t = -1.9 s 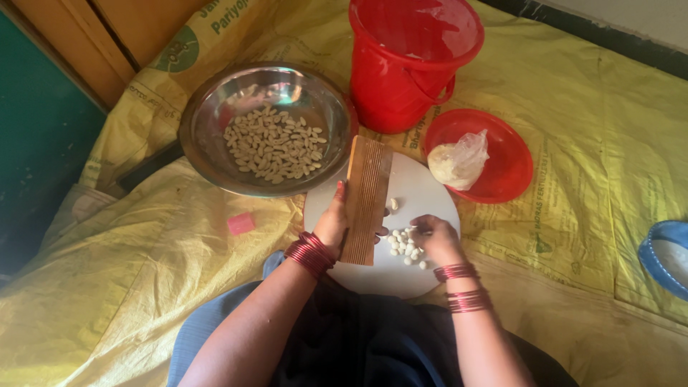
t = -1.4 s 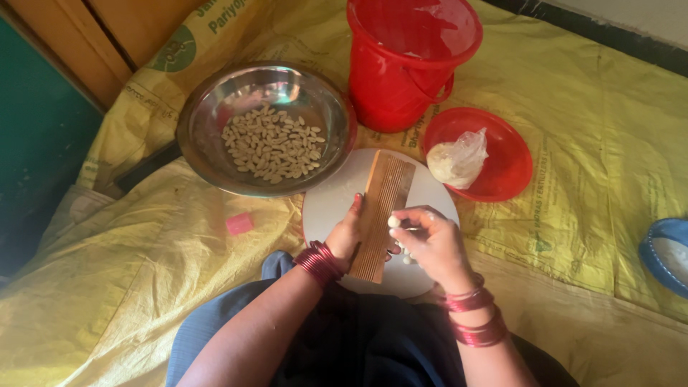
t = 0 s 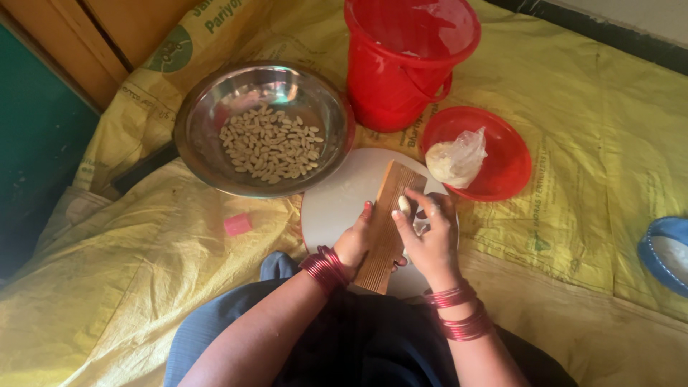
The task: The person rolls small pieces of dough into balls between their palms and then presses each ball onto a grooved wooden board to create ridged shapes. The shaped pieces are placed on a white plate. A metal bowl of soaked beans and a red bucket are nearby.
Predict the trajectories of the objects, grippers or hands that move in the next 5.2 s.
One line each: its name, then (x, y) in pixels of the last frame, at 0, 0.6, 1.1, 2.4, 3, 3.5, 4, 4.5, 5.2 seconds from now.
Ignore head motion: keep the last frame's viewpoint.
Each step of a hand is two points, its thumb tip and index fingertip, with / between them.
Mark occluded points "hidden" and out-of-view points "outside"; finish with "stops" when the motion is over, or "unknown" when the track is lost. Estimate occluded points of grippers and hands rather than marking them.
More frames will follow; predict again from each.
grooved wooden board: (389, 227) (363, 200) (363, 201) (381, 215) (392, 228) (382, 220) (362, 202) stops
small dough piece: (404, 204) (407, 220) (397, 218) stops
small dough piece: hidden hidden hidden (376, 231) (408, 209) (422, 207) (415, 237) hidden hidden
left hand: (366, 201)/(403, 220) (334, 179)/(377, 195) (335, 183)/(374, 197) (355, 193)/(393, 210) (367, 201)/(406, 226) (357, 195)/(396, 215) (332, 182)/(376, 201) (330, 180)/(374, 199) (336, 182)/(378, 202)
right hand: (400, 214)/(412, 198) (415, 220)/(418, 210) (378, 243)/(377, 241) (372, 236)/(388, 229) (416, 205)/(425, 205) (431, 202)/(417, 202) (420, 218)/(413, 227) (443, 211)/(440, 208) (419, 224)/(418, 221)

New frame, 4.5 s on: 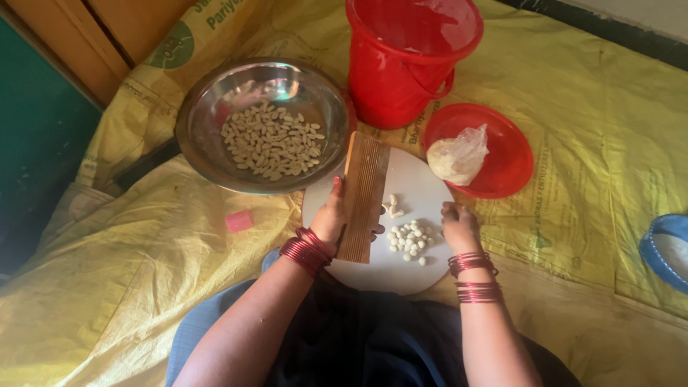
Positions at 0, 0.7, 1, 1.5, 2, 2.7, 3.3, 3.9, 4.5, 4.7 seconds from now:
grooved wooden board: (363, 198) (366, 201) (372, 204) (382, 211) (392, 224) (389, 226) (369, 204) (365, 201) (372, 208) (382, 214)
small dough piece: hidden hidden (411, 210) (379, 225) (400, 214) (410, 200) (417, 215) hidden hidden hidden
small dough piece: hidden hidden hidden hidden hidden hidden hidden hidden (411, 214) (395, 215)
left hand: (333, 176)/(377, 196) (339, 179)/(381, 199) (344, 181)/(387, 203) (355, 188)/(394, 207) (369, 197)/(405, 217) (370, 198)/(402, 226) (343, 181)/(383, 202) (337, 178)/(378, 200) (347, 184)/(387, 207) (355, 190)/(394, 211)
right hand: (445, 209)/(443, 205) (422, 221)/(421, 218) (418, 215)/(416, 204) (377, 231)/(388, 224) (402, 209)/(433, 203) (407, 208)/(419, 197) (430, 208)/(427, 202) (420, 243)/(417, 238) (416, 220)/(412, 209) (399, 228)/(399, 217)

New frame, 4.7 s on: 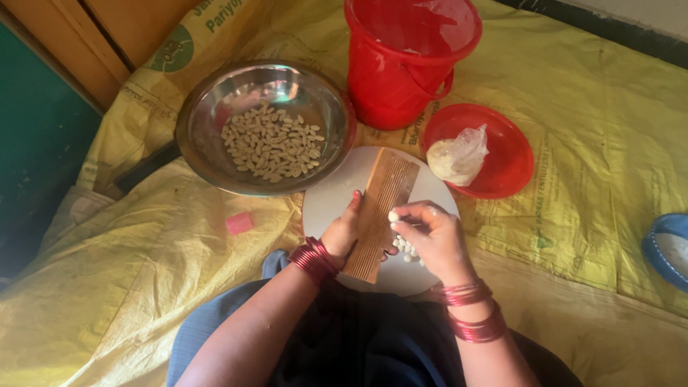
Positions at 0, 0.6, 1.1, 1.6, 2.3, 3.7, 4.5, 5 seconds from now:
grooved wooden board: (381, 215) (388, 220) (390, 230) (379, 218) (359, 203) (389, 223) (385, 227) (361, 203)
small dough piece: (393, 216) (390, 219) (405, 211) (428, 204) hidden hidden hidden hidden
small dough piece: hidden hidden hidden hidden hidden (390, 224) (425, 196) (414, 216)
left hand: (353, 191)/(393, 211) (365, 195)/(404, 217) (372, 201)/(404, 230) (361, 191)/(393, 215) (340, 178)/(372, 201) (368, 194)/(403, 217) (371, 199)/(396, 223) (341, 179)/(374, 202)
right hand: (397, 228)/(398, 218) (391, 220)/(420, 209) (430, 195)/(431, 191) (437, 204)/(430, 198) (411, 230)/(411, 224) (390, 222)/(418, 218) (435, 197)/(429, 194) (425, 212)/(424, 201)

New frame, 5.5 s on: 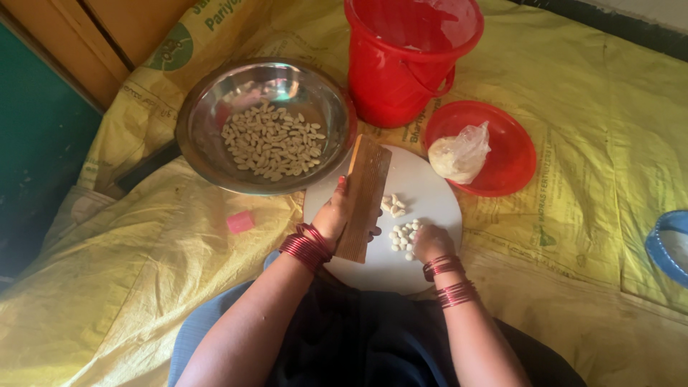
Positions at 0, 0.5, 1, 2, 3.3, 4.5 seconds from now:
grooved wooden board: (362, 199) (377, 207) (384, 213) (386, 223) (366, 204) (380, 215)
small dough piece: hidden (397, 211) (382, 222) (397, 207) (409, 201) hidden
left hand: (341, 175)/(374, 197) (354, 184)/(389, 207) (362, 189)/(398, 213) (368, 195)/(397, 220) (345, 177)/(380, 200) (362, 191)/(391, 214)
right hand: (412, 239)/(416, 237) (401, 218)/(401, 208) (381, 225)/(402, 216) (399, 208)/(407, 201) (421, 229)/(420, 225) (377, 224)/(399, 217)

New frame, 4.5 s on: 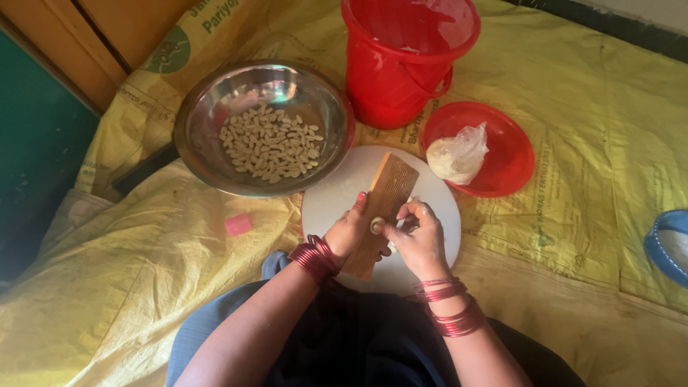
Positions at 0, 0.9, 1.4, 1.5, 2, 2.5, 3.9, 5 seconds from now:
grooved wooden board: (380, 216) (381, 225) (365, 209) (361, 204) (362, 205) (363, 205) (367, 209) (377, 216)
small dough piece: (377, 226) (392, 208) (412, 213) hidden hidden hidden hidden hidden
small dough piece: hidden hidden hidden hidden hidden hidden (415, 220) (377, 218)
left hand: (361, 192)/(390, 215) (367, 198)/(392, 225) (347, 183)/(377, 208) (342, 179)/(374, 204) (343, 179)/(374, 206) (344, 180)/(373, 205) (351, 184)/(377, 210) (361, 189)/(390, 213)
right hand: (377, 225)/(398, 218) (390, 211)/(397, 199) (419, 212)/(414, 208) (416, 215)/(412, 214) (428, 222)/(426, 216) (414, 241)/(415, 236) (426, 215)/(420, 214) (379, 223)/(383, 218)

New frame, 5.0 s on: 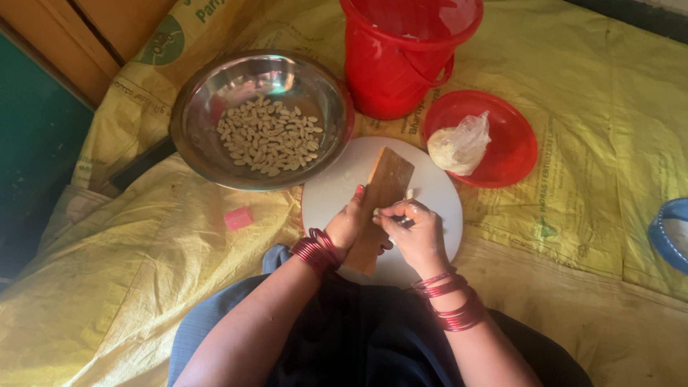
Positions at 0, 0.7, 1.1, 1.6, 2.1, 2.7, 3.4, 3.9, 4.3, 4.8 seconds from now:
grooved wooden board: (377, 211) (392, 228) (380, 219) (368, 205) (367, 206) (375, 209) (382, 222) (383, 225) (370, 210) (369, 212)
small dough piece: (377, 213) (415, 202) (420, 195) hidden hidden hidden hidden hidden hidden hidden
small dough piece: hidden hidden hidden hidden (428, 228) (387, 207) (388, 213) (419, 203) (450, 219) hidden
left hand: (361, 184)/(391, 208) (378, 199)/(406, 221) (366, 191)/(391, 220) (351, 180)/(378, 207) (351, 180)/(379, 206) (357, 184)/(384, 211) (367, 194)/(394, 221) (372, 197)/(392, 230) (357, 185)/(377, 215) (356, 187)/(375, 214)
right hand: (379, 218)/(384, 213) (430, 185)/(432, 186) (427, 193)/(422, 193) (444, 203)/(442, 196) (436, 227)/(426, 219) (389, 215)/(390, 204) (388, 205)/(411, 202) (430, 193)/(416, 196) (465, 198)/(455, 201) (439, 225)/(436, 218)

